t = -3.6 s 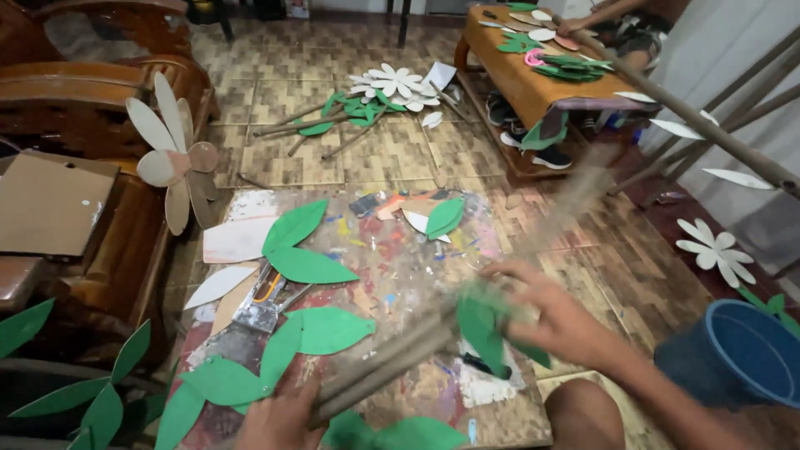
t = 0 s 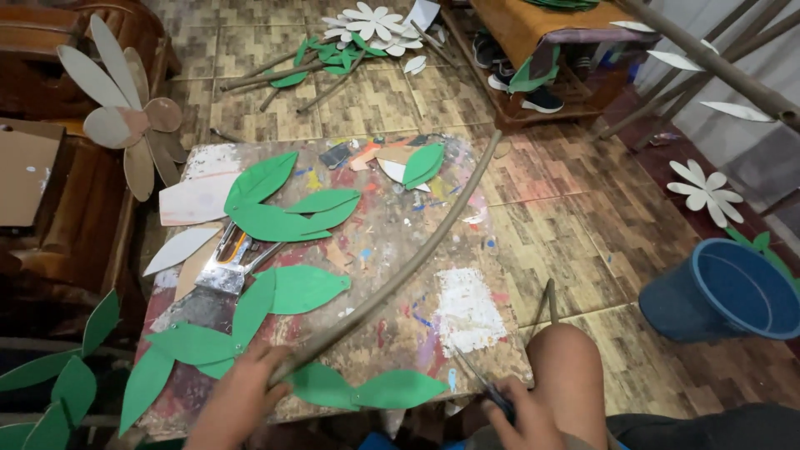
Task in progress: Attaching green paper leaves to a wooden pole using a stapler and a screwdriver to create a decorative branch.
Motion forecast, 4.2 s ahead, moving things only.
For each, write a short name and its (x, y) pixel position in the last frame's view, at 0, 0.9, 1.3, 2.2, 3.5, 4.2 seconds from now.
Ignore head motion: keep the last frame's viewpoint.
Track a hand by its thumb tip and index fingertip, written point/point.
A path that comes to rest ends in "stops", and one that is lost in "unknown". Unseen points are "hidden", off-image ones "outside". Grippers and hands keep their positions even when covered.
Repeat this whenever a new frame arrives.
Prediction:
long curved wooden pole: (419, 260) (431, 269) (434, 267) (434, 259) (378, 206) (386, 226)
black-handled screwdriver: (490, 390) (478, 370) (476, 368) (451, 321) (465, 300) (465, 300)
single green paper leaf: (400, 389) (400, 389) (400, 389) (400, 389) (388, 402) (430, 353)
left hand: (290, 387)/(291, 354) (283, 397)/(291, 388) (275, 414)/(287, 408) (267, 410)/(280, 407) (348, 391)/(349, 385) (356, 379)/(352, 386)
right hand: (489, 401)/(495, 397) (473, 379)/(477, 369) (470, 377)/(474, 370) (448, 332)/(449, 311) (393, 418)/(388, 361) (430, 377)/(431, 327)

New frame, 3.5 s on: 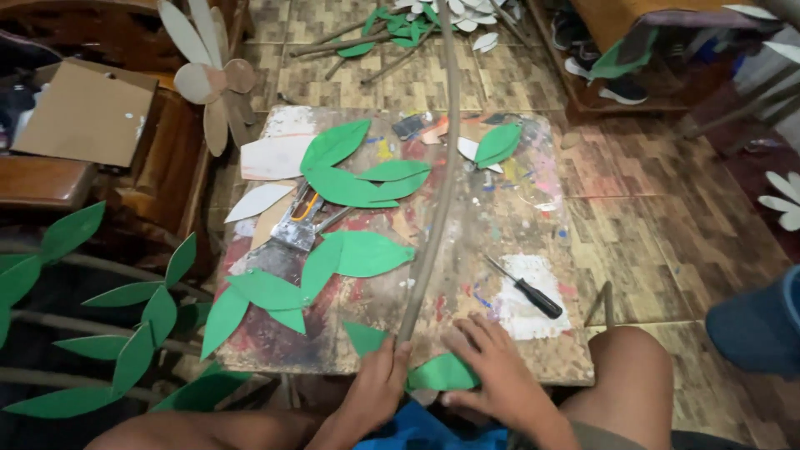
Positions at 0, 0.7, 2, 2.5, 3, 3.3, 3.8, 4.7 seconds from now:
long curved wooden pole: (448, 181) (453, 202) (454, 213) stops
large veined green leaf pair: (332, 170) (332, 170) (327, 167) (397, 334) (440, 323) (438, 309) stops
single green paper leaf: (444, 373) (488, 333) (493, 302) (518, 309) stops
left hand: (407, 355)/(407, 350) (417, 345)/(409, 352) (310, 161)/(296, 155) (372, 366)/(354, 341) (419, 350)/(419, 351) (423, 338)/(415, 349) (425, 332)/(412, 350) (424, 334)/(407, 355)
right hand: (451, 388)/(449, 334) (486, 356)/(492, 308) (508, 316)/(508, 299) (495, 324)/(471, 333) (524, 326)/(521, 320) (524, 314)/(529, 296) (524, 309)/(530, 290) (524, 311)/(530, 289)

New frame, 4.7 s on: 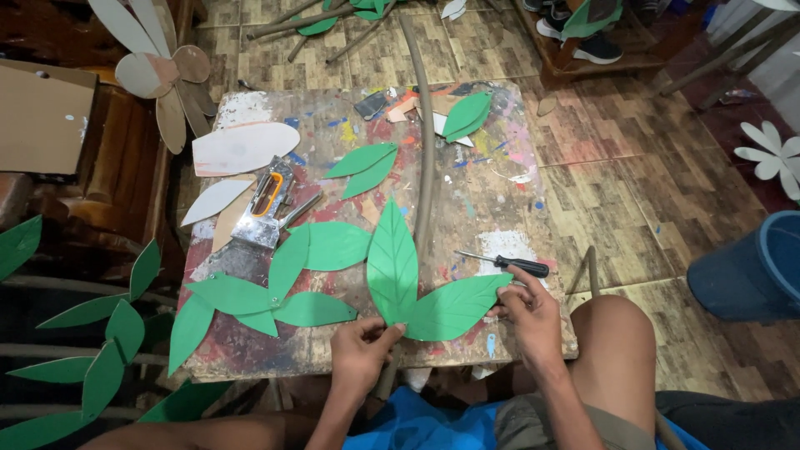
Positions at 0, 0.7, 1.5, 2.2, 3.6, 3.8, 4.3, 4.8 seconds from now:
black-handled screwdriver: (508, 262) (513, 259) (452, 335) (433, 330) (425, 324) (437, 326) hidden hidden
left hand: (401, 324)/(385, 348) (404, 325)/(383, 352) (404, 325)/(376, 353) (401, 324)/(374, 351) (398, 322)/(395, 335) (400, 323)/(395, 343) (404, 324)/(382, 351) (404, 323)/(391, 342)
right hand: (502, 291)/(508, 266) (527, 272)/(530, 256) (479, 358)/(459, 331) (449, 332)/(453, 345) (435, 342)/(427, 332) (434, 340)/(441, 342) (429, 326)/(427, 317) (445, 322)/(454, 327)

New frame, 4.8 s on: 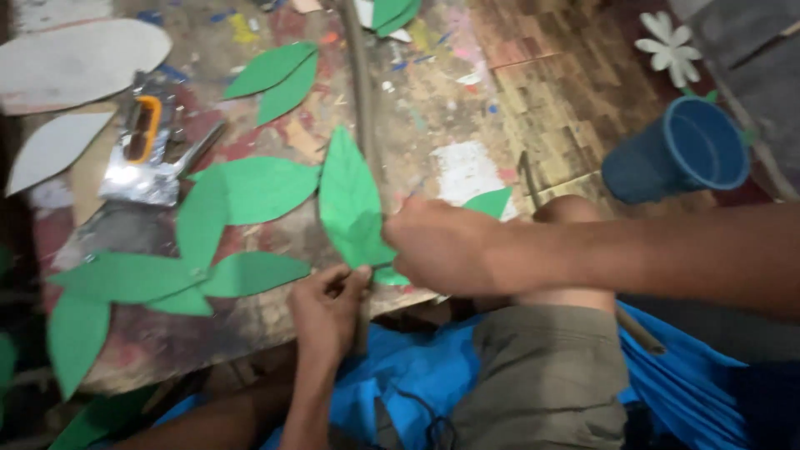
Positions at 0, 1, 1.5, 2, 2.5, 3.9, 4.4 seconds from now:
long curved wooden pole: (366, 131) (366, 131) (366, 131) (350, 94) (351, 64) (413, 74) (429, 58)
black-handled screwdriver: hidden (403, 264) (401, 272) (424, 270) (438, 269) (467, 303) (471, 306)
large veined green leaf pair: (362, 225) (360, 231) (361, 242) (354, 246) (369, 237) (443, 216) (447, 223)
left hand: (363, 271)/(351, 295) (359, 267)/(359, 293) (363, 292)/(361, 283) (365, 317)/(346, 308) (367, 296)/(342, 252) (414, 327)/(413, 285) (425, 337)/(420, 287)
right hand: (413, 262)/(424, 264) (383, 257)/(379, 265) (415, 279)/(402, 272) (427, 286)/(404, 271) (453, 283)/(424, 267) (418, 331)/(433, 241) (421, 336)/(434, 245)

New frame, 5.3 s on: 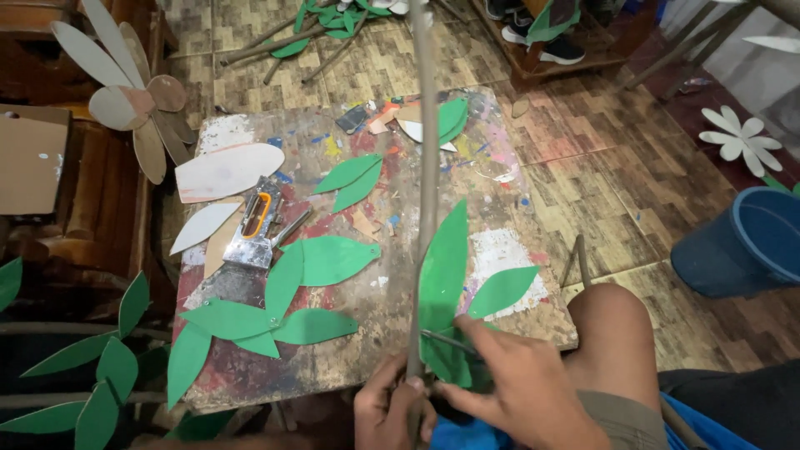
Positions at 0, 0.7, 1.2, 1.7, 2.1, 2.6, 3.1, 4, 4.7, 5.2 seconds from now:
long curved wooden pole: (430, 169) (382, 191) (385, 213) (390, 214) (390, 214) (390, 214) (394, 202) (410, 210) (417, 211) (416, 207)
black-handled screwdriver: (465, 350) (460, 319) (443, 319) (442, 321) (487, 302) (467, 330) (459, 305) (552, 304) (516, 321) (489, 312)
large veined green leaf pair: (444, 306) (419, 294) (398, 298) (397, 299) (402, 304) (405, 306) (414, 302) (517, 281) (475, 298) (437, 291)
left hand: (419, 374)/(431, 350) (406, 362)/(401, 350) (396, 322)/(395, 355) (393, 326)/(398, 356) (395, 328)/(394, 357) (397, 328)/(399, 353) (404, 323)/(396, 354) (430, 330)/(415, 304) (431, 338)/(417, 329) (418, 316)/(414, 316)
right hand: (442, 386)/(460, 317) (451, 349)/(441, 297) (440, 354)/(419, 301) (441, 356)/(419, 304) (490, 331)/(486, 300) (480, 345)/(464, 315) (455, 358)/(451, 294) (536, 351)/(545, 289) (506, 374)/(513, 304) (488, 363)/(479, 295)

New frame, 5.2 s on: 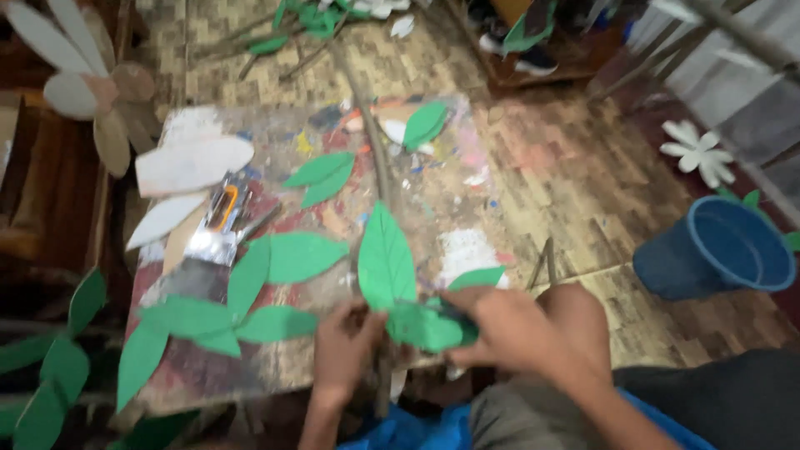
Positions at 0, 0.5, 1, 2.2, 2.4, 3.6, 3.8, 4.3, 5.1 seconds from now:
black-handled screwdriver: (450, 309) (428, 295) (426, 311) (434, 324) (433, 325) (399, 317) (408, 321) (399, 320) (413, 327)
large veined green leaf pair: (400, 288) (379, 279) (378, 296) (381, 300) (381, 300) (371, 296) stops
left hand: (380, 312)/(376, 313) (371, 306)/(361, 301) (374, 318)/(368, 324) (372, 318)/(360, 327) (371, 318)/(364, 322) (368, 318)/(351, 333) (369, 317)/(353, 331) (368, 319)/(353, 334) (368, 321)/(360, 328)
right hand: (447, 359)/(441, 292) (432, 335)/(422, 282) (430, 350)/(413, 291) (453, 338)/(441, 316) (452, 337)/(443, 317) (420, 325)/(405, 320) (415, 318)/(418, 325) (418, 337)/(416, 330) (427, 337)/(408, 323)

